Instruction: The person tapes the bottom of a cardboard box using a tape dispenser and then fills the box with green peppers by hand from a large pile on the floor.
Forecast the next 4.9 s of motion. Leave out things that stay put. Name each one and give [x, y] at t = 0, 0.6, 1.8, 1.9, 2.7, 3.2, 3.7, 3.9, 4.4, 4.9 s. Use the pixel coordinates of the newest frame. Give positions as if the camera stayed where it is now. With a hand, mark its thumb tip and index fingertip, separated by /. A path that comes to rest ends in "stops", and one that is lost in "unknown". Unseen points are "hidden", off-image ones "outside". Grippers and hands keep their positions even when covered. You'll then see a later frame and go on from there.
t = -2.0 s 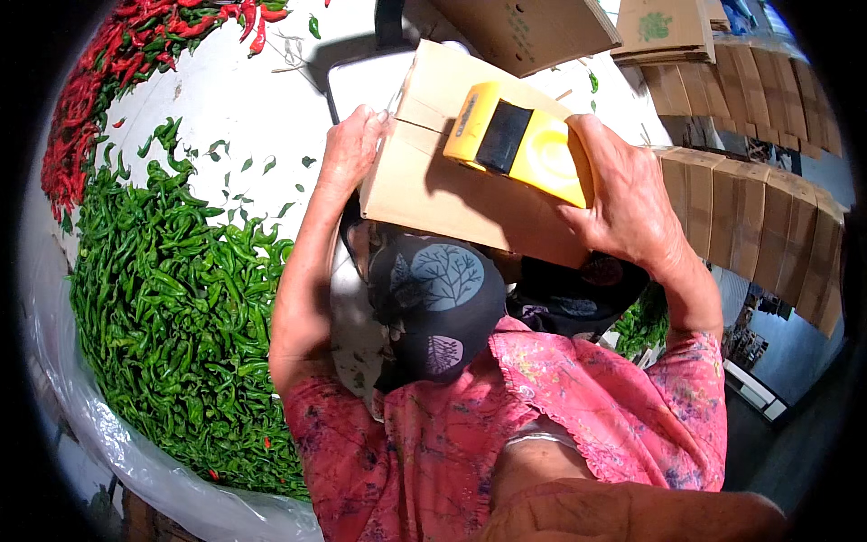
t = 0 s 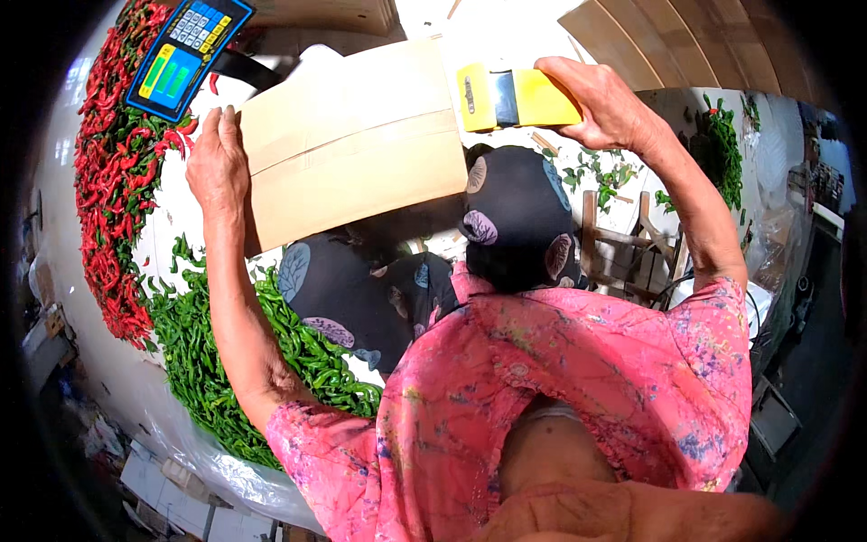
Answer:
brown cardboard box: [352, 142] [350, 148] [342, 145] [339, 150] [362, 129] [347, 140] [355, 151] [350, 136] [276, 142] [272, 209]
yellow tape dispenser: [515, 99] [489, 112] [497, 99] [451, 118] [498, 100] stops
left hand: [230, 110]/[217, 111] [228, 114]/[217, 112] [226, 114]/[217, 109] [224, 117]/[216, 114] [225, 108]/[217, 110] [200, 137]/[229, 124] [238, 177]/[264, 167] [222, 190]/[230, 161] [209, 252]/[205, 228] [209, 190]/[172, 202]
right hand: [545, 114]/[535, 70] [510, 127]/[503, 92] [459, 123]/[465, 113] [468, 129]/[470, 109] [416, 47]/[409, 23] [427, 62]/[406, 68] [422, 75]/[404, 87] [429, 85]/[415, 96] [414, 26]/[401, 29] [352, 203]/[339, 207]

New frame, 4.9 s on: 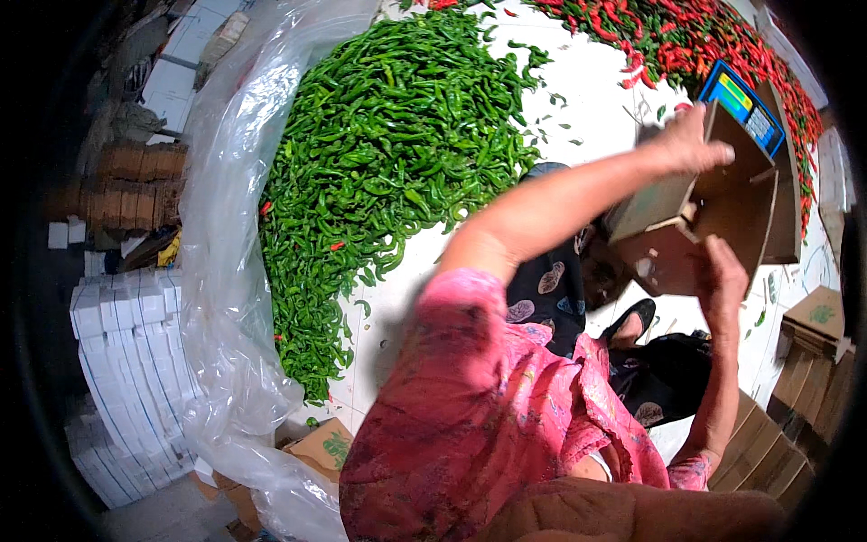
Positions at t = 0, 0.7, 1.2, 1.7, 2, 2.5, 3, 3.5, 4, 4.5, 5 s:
brown cardboard box: [698, 203] [698, 222] [681, 232] [671, 229] [671, 205] [688, 231] [694, 230] [689, 225] [686, 219] [691, 231] [690, 223]
small bunch of green peppers: hidden hidden hidden hidden hidden hidden [466, 236] [466, 236] [448, 229] [482, 213] [509, 155]
left hand: [720, 163]/[687, 110] [683, 164]/[671, 152] [662, 189]/[642, 149] [666, 221]/[662, 191] [671, 184]/[654, 150] [492, 213]/[492, 203] [477, 338]/[478, 335] [463, 262]/[456, 242] [459, 240]/[454, 234] [482, 212]/[488, 204] [496, 166]/[507, 145]
right hand: [700, 264]/[705, 257] [727, 232]/[740, 238] [730, 258]/[712, 259] [700, 260]/[699, 268] [726, 235]/[744, 236] [645, 202]/[661, 198] [653, 217]/[656, 210] [651, 216]/[656, 210] [647, 217]/[654, 208] [648, 218]/[659, 212] [661, 218]/[683, 210]

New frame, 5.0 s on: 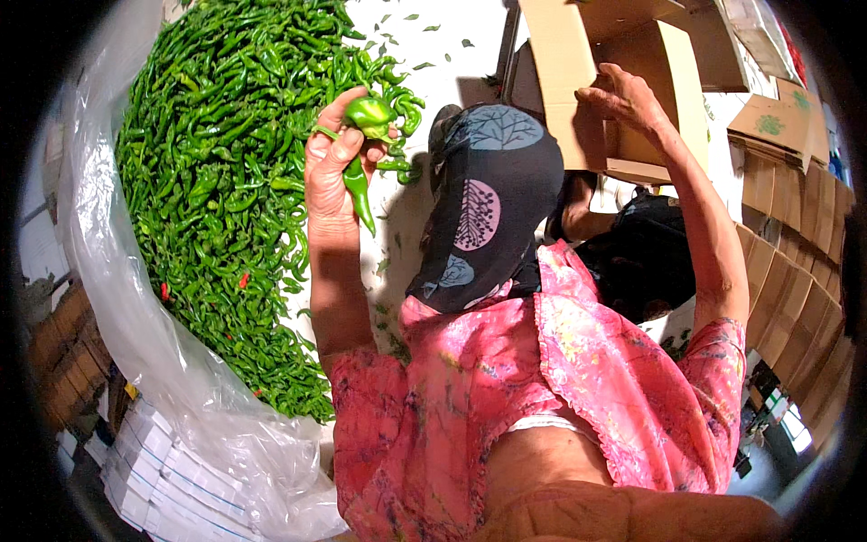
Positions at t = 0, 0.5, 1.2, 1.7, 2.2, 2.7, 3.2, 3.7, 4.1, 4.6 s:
small bunch of green peppers: [364, 135] [634, 36] hidden hidden hidden hidden hidden hidden hidden hidden
left hand: [351, 134]/[353, 91] [538, 44]/outside [304, 103]/[286, 93] [252, 68]/[229, 49] [309, 43]/[301, 21] [338, 36]/[328, 18] [365, 119]/[376, 96] [377, 103]/[360, 74] [404, 145]/[396, 111] [371, 112]/[352, 104]
right hand: [581, 89]/[600, 69] [598, 115]/[594, 82] [530, 175]/[519, 157] [483, 177]/[481, 178] [481, 182]/[481, 183] [491, 178]/[491, 178] [482, 164]/[480, 165] [468, 150]/[464, 151] [477, 153]/[474, 157] [463, 144]/[461, 147]

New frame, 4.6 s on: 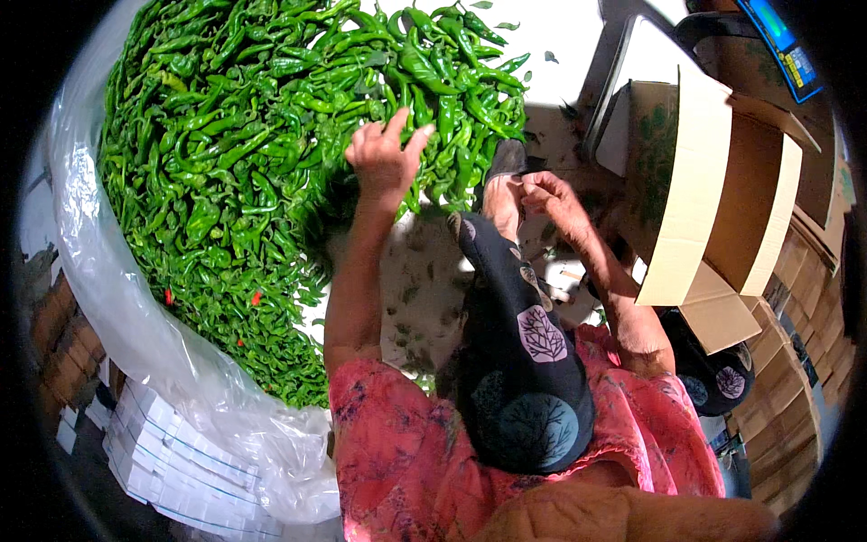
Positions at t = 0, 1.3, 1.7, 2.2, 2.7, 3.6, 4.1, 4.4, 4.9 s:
small green pepper piece: hidden [379, 68] [363, 122] hidden hidden hidden hidden hidden hidden
left hand: [422, 131]/[398, 116] [383, 67]/[365, 58] [379, 146]/[376, 145] [361, 130]/[324, 118] [426, 136]/[386, 108] [340, 134]/[338, 125] [371, 47]/[367, 39] [395, 67]/[386, 67] [387, 71]/[378, 68]
right hand: [529, 189]/[524, 190] [536, 212]/[531, 210] [543, 209]/[539, 206] [518, 183]/[514, 176] [497, 158]/[499, 143] [538, 131]/[537, 123] [619, 184]/[625, 172] [599, 189]/[602, 177] [546, 190]/[545, 182]

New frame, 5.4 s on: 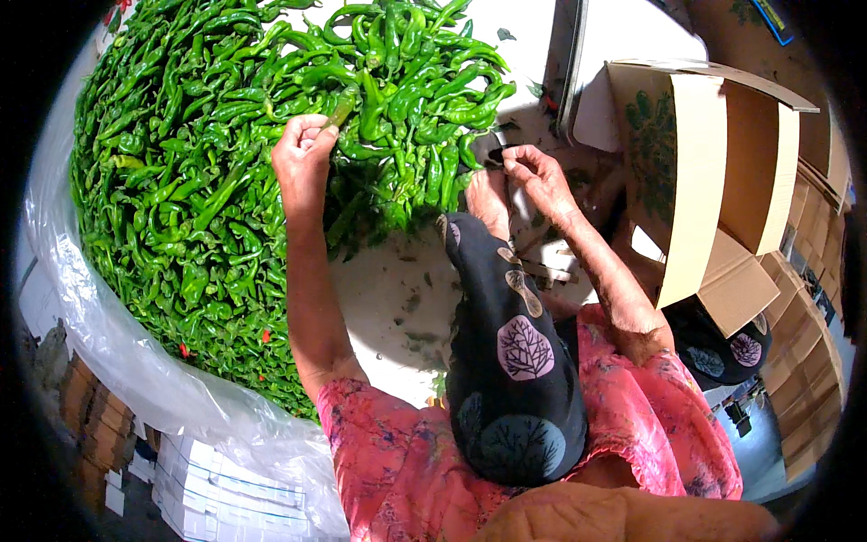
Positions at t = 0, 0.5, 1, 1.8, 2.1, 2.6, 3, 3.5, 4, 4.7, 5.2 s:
brownish green pepper: [343, 107] [382, 114] [386, 103] hidden hidden hidden hidden hidden hidden hidden hidden
handful of green peppers: hidden hidden hidden [407, 75] [407, 75] [428, 75] [429, 83] [420, 92] [756, 219] [713, 172] [713, 172]
handful of green peppers: hidden hidden hidden hidden hidden hidden hidden [491, 43] [491, 43] [491, 43] [462, 52]
left hand: [334, 130]/[328, 123] [369, 127]/[355, 108] [369, 121]/[370, 107] [309, 117]/[302, 102] [383, 22]/outside [431, 53]/[399, 22] [446, 60]/[420, 42] [441, 112]/[426, 88] [771, 295]/[788, 236] [405, 53]/outside [390, 67]/[406, 15]
right hand: [509, 166]/[505, 160] [502, 168]/[498, 166] [496, 171]/[491, 167] [498, 108]/[499, 109] [463, 105]/[476, 94] [468, 61]/[457, 74] [470, 65]/[465, 70] [456, 100]/[450, 79] [777, 269]/[775, 210] [525, 153]/[528, 136] [485, 92]/[517, 73]

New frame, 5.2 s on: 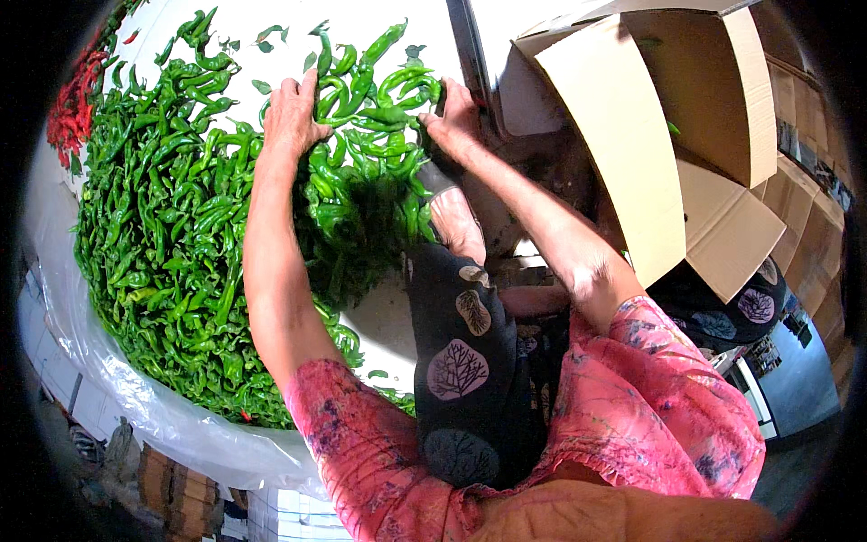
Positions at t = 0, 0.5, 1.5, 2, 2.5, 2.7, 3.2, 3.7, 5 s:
handful of green peppers: [368, 95] [374, 89] [592, 123] [683, 126] stops
handful of green peppers: hidden hidden hidden hidden [334, 175] [334, 175] [347, 181] [354, 181] [308, 220]
left hand: [322, 128]/[312, 75] [354, 74]/[331, 46] [566, 146]/[558, 36] [433, 115]/[405, 66] [265, 196]/[229, 155] [269, 190]/[245, 155] [328, 232]/[299, 191] [312, 180]/[286, 162] [346, 281]/[264, 219]
right hand: [420, 114]/[443, 80] [412, 110]/[415, 97] [630, 216]/[653, 124] [722, 237]/[754, 191] [459, 176]/[458, 143] [428, 145]/[434, 104] [408, 167]/[414, 118] [385, 175]/[399, 151] [342, 244]/[333, 208]

